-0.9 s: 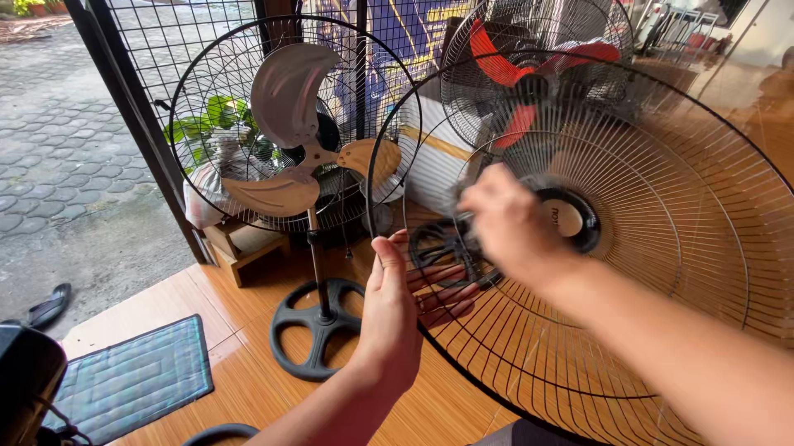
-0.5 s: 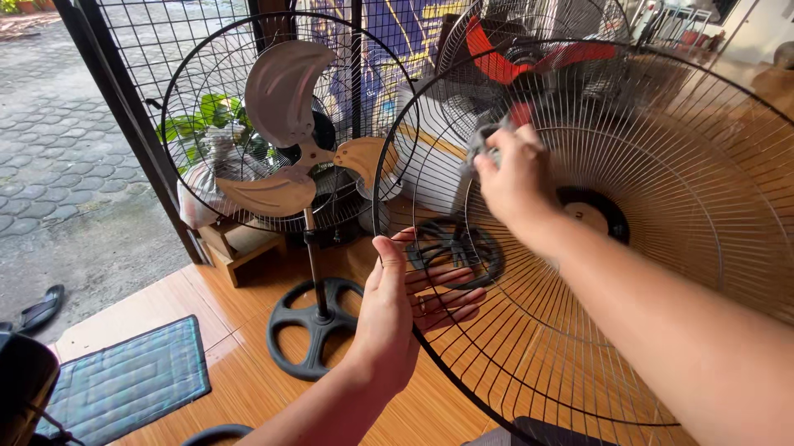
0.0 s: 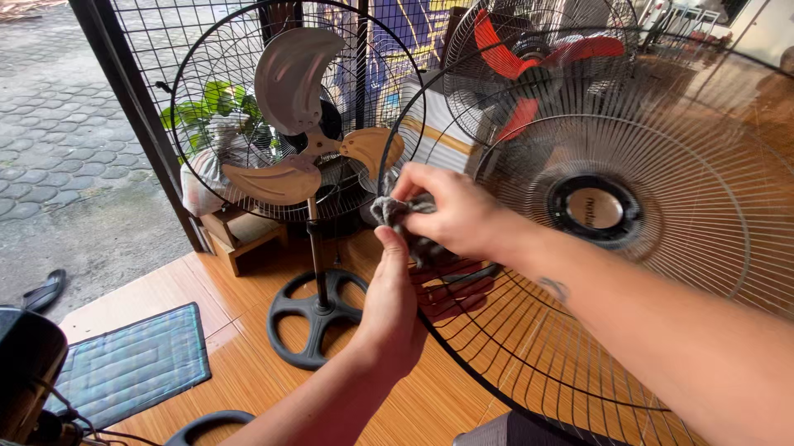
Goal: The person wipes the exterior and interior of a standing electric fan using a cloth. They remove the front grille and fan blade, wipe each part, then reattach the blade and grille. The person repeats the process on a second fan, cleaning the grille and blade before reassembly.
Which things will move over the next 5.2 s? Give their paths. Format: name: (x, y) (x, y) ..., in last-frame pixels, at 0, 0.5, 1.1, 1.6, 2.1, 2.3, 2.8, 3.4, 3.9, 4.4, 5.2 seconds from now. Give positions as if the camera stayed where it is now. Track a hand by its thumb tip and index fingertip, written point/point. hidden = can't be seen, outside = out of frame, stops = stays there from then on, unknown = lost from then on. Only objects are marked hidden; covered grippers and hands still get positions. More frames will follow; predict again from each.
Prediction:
round black wire fan grille: (594, 208) (615, 227) (547, 194) (537, 183) (535, 204) (545, 210) (536, 206) (515, 210) (533, 210) (526, 226) (577, 299)
grey cleaning cloth: (397, 213) (473, 85) (542, 361) (579, 336) (668, 215) (521, 293) (694, 243) (675, 278) (499, 365) (668, 134) (498, 154)
left hand: (374, 232)/(436, 232) (387, 230)/(428, 224) (349, 202)/(384, 193) (342, 196)/(379, 185) (340, 213)/(384, 208) (349, 216)/(392, 210) (345, 220)/(390, 217) (331, 228)/(375, 221) (337, 228)/(383, 220) (328, 235)/(374, 230) (362, 246)/(406, 246)
right hand: (412, 216)/(412, 201) (476, 101)/(487, 79) (563, 392)/(557, 374) (591, 363)/(573, 352) (686, 219)/(682, 204) (513, 314)/(502, 305) (714, 269)/(682, 250) (693, 285)/(662, 279) (518, 392)/(516, 381) (702, 138)/(696, 126) (532, 153)/(497, 159)

